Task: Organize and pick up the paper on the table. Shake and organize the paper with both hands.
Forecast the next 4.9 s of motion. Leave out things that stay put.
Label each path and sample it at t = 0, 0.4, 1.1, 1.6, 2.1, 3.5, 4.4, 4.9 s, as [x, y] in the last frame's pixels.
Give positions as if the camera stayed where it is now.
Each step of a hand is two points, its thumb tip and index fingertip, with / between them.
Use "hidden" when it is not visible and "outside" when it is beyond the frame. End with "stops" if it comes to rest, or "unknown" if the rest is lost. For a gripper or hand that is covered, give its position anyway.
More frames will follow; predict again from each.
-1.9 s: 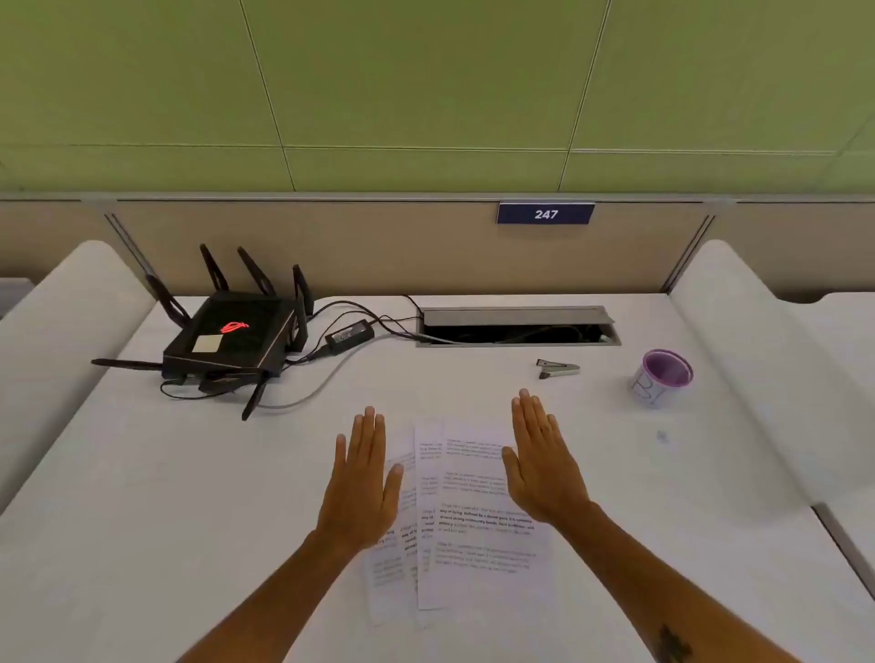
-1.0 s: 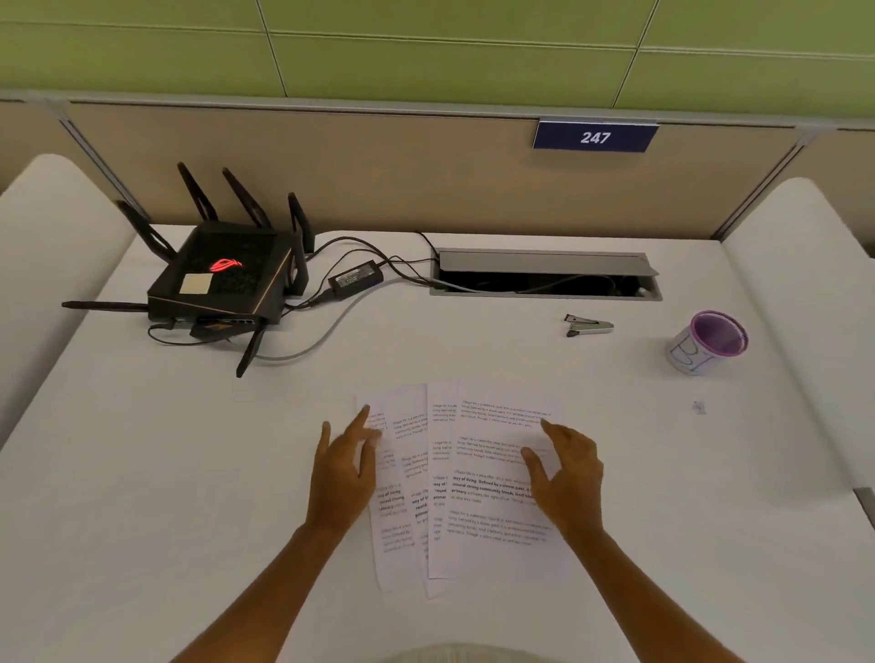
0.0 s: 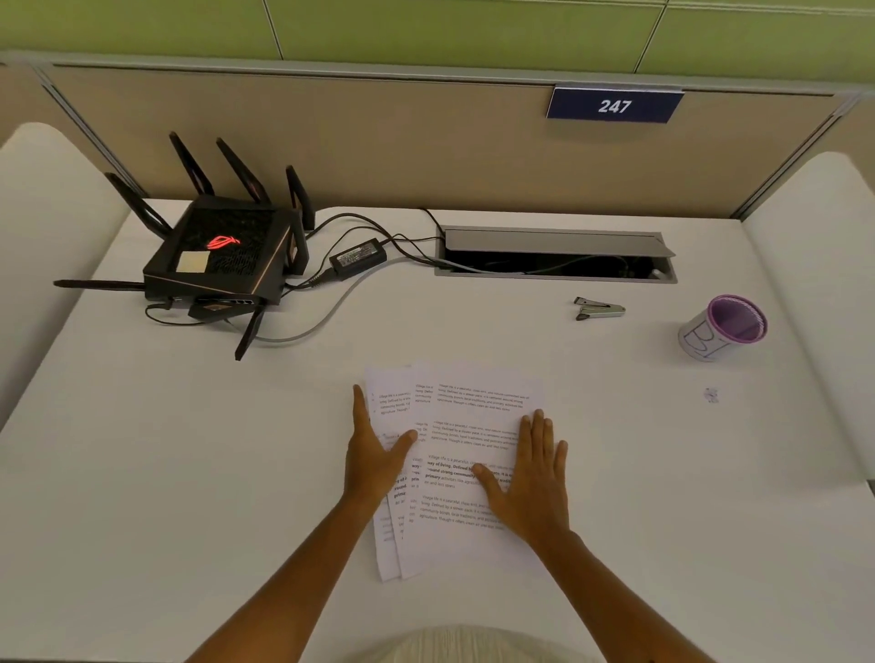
stack of printed paper sheets: [457, 468] [453, 466] [472, 419] [484, 413] [472, 414] [475, 403] [449, 400] [480, 399]
left hand: [414, 435]/[359, 385] [432, 444]/[396, 396] [433, 400]/[428, 374] [444, 406]/[413, 371] [438, 416]/[430, 411] [405, 411]/[391, 398] [380, 415]/[375, 409] [437, 449]/[418, 429]
right hand: [479, 464]/[531, 418] [473, 459]/[517, 411] [513, 409]/[528, 388] [515, 423]/[540, 398] [510, 433]/[518, 411] [561, 418]/[559, 404] [549, 428]/[545, 412] [510, 421]/[528, 391]

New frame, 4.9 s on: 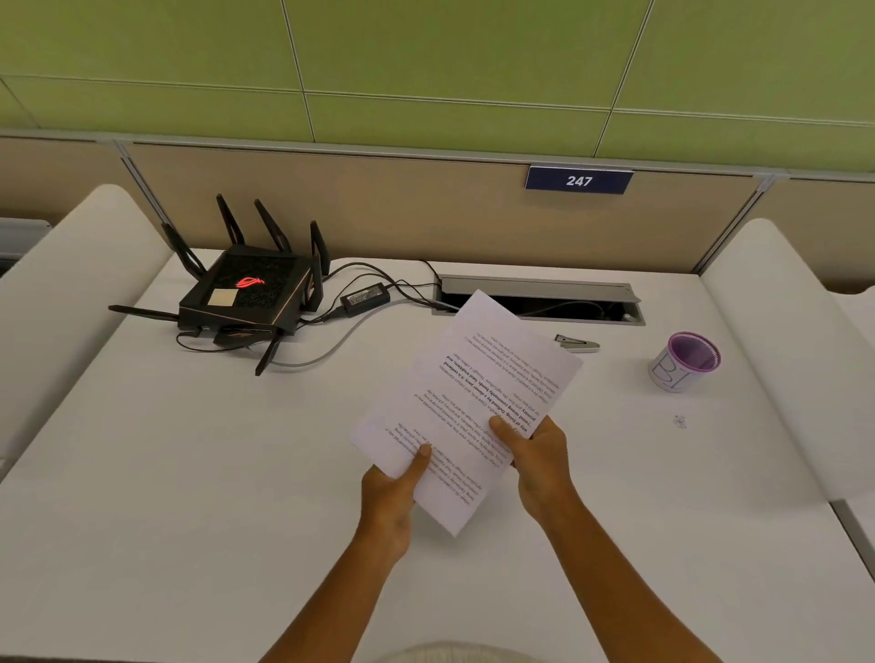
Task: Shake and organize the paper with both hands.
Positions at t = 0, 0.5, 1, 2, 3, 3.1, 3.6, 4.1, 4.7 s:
stack of printed paper sheets: [468, 407] [468, 407] [472, 413] [432, 398] [465, 435] [465, 424] [468, 444] [487, 467] [482, 483]
left hand: [429, 447]/[413, 433] [430, 396]/[419, 375] [446, 412]/[435, 395] [405, 415]/[397, 397] [400, 440]/[396, 429] [400, 438]/[397, 428] [397, 449]/[392, 435] [437, 439]/[440, 421] [451, 424]/[457, 424]
right hand: [492, 422]/[507, 398] [500, 414]/[500, 394] [498, 425]/[499, 413] [494, 439]/[499, 423] [531, 441]/[534, 434] [532, 437]/[534, 428] [537, 419]/[533, 412] [508, 395]/[502, 393] [493, 411]/[492, 412]

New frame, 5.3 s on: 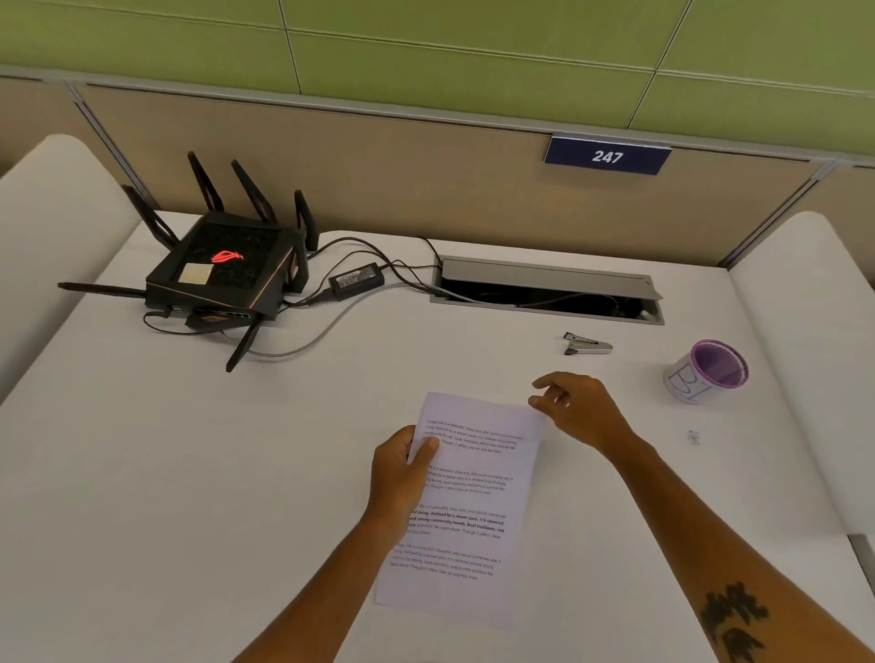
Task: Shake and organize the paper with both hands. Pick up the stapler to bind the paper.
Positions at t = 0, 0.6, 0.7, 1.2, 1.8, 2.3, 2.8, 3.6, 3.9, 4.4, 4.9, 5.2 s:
stack of printed paper sheets: [462, 503] [465, 494] [464, 493] [466, 500] [462, 531] [460, 556] [458, 560] [451, 563] [451, 566] [453, 562] [438, 555] [440, 531]
small metal stapler: [587, 344] [587, 344] [578, 345] [573, 352] [496, 406] [484, 427] [475, 437] [471, 440] [468, 440] [466, 436] [483, 393] [487, 416]
left hand: [429, 434]/[434, 437] [435, 423]/[438, 424] [436, 421]/[440, 421] [437, 425]/[443, 424] [443, 449]/[445, 448] [448, 468]/[447, 469] [447, 468]/[445, 469] [477, 467]/[458, 432] [474, 452]/[465, 436] [464, 460]/[455, 429] [439, 440]/[437, 425] [419, 419]/[423, 411]
right hand: [533, 397]/[536, 389] [566, 364]/[576, 328] [567, 359]/[575, 330] [562, 358]/[563, 345] [486, 421]/[476, 400] [472, 448]/[458, 420] [469, 462]/[457, 434] [469, 457]/[460, 443] [477, 444]/[467, 442] [467, 447]/[459, 437] [478, 416]/[467, 381] [460, 434]/[472, 423]

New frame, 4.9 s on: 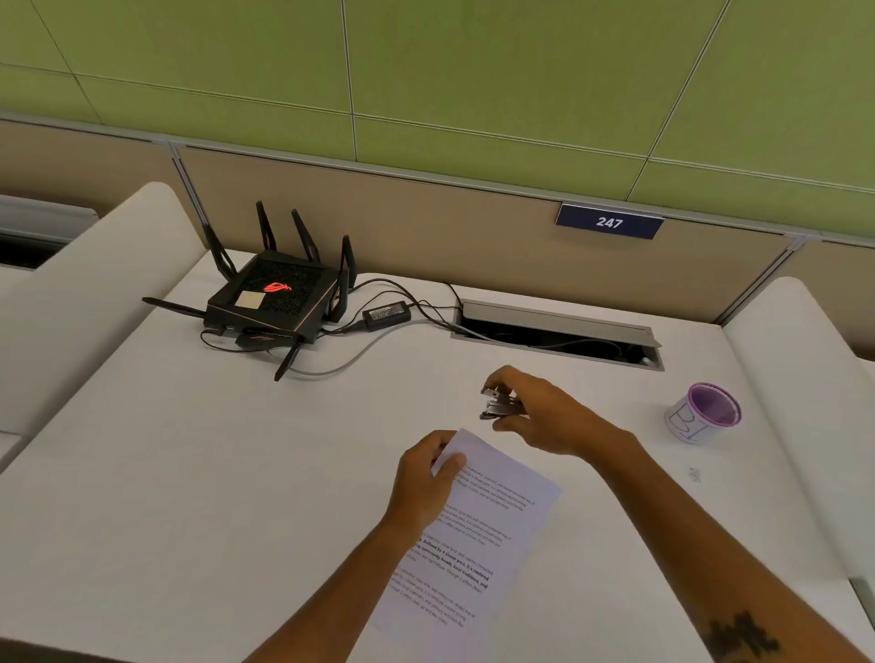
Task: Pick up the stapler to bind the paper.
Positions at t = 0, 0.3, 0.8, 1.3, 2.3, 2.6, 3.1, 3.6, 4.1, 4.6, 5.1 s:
stack of printed paper sheets: [457, 550] [460, 525] [509, 553] [488, 497] [505, 518] [488, 497] [452, 457] [428, 399] [415, 393] stops
small metal stapler: [502, 405] [505, 422] [497, 458] [570, 452] [540, 464] [580, 464] [546, 465] [498, 414] [475, 402] [477, 399] [513, 394]
left hand: [461, 445]/[459, 433] [446, 423]/[449, 418] [453, 411]/[473, 392] [486, 459]/[474, 414] [493, 498]/[482, 434] [459, 484]/[454, 437] [427, 430]/[415, 400] [406, 375]/[390, 351] [399, 373]/[384, 351] [401, 371]/[381, 349] [399, 391]/[378, 367]
right hand: [496, 425]/[488, 394] [481, 436]/[492, 427] [472, 450]/[474, 420] [535, 432]/[522, 427] [503, 443]/[492, 430] [542, 451]/[563, 427] [514, 457]/[518, 452] [473, 412]/[480, 415] [455, 399]/[464, 404] [460, 395]/[469, 403] [507, 398]/[509, 387]

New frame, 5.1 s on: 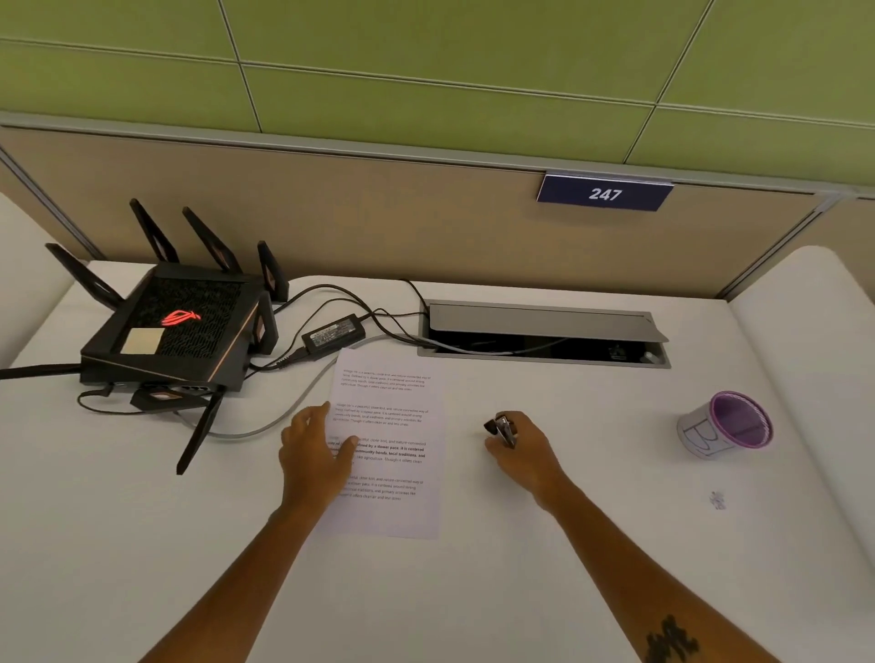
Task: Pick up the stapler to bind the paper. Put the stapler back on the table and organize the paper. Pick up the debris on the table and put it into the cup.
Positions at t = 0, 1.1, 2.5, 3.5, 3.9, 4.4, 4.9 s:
small metal stapler: [502, 431] [557, 386] [579, 395] stops
small clump of debris bits: [718, 500] [718, 500] [718, 500] [718, 500] [711, 501] [703, 503] [745, 502]
left hand: [358, 442]/[328, 412] [375, 476]/[337, 443] [662, 580]/[603, 498] [654, 568]/[609, 497] stops
right hand: [494, 439]/[496, 421] [563, 400]/[553, 376] [758, 530]/[776, 491] [716, 532]/[738, 496] [718, 524]/[702, 496] [737, 531]/[715, 515] [751, 508]/[757, 498]

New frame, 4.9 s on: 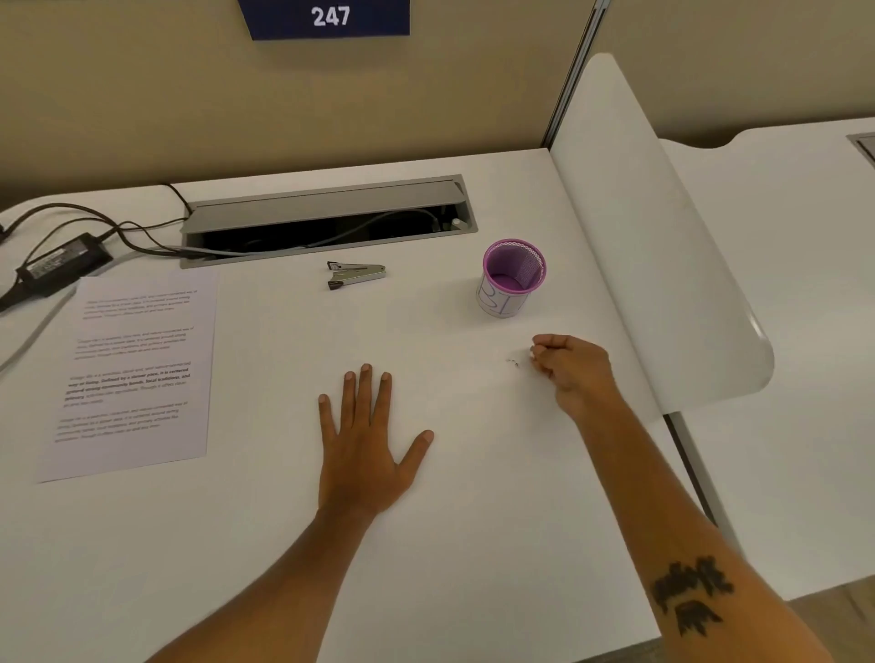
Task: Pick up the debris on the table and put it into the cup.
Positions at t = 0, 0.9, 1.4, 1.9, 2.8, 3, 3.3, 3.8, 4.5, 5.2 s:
small clump of debris bits: [533, 350] [506, 281] stops
tiny debris bit: [514, 362] [514, 362] [514, 362] [514, 362] [514, 362] [514, 362] [514, 362] [486, 363] [482, 359] [510, 264]
right hand: [535, 354]/[536, 342] [531, 247]/[530, 245] [535, 329]/[546, 311] [490, 385]/[521, 344] [504, 386]/[523, 350] [500, 391]/[522, 364] [498, 377]/[508, 356] [494, 360]/[499, 362] [509, 359]/[505, 363] [528, 255]/[531, 269]

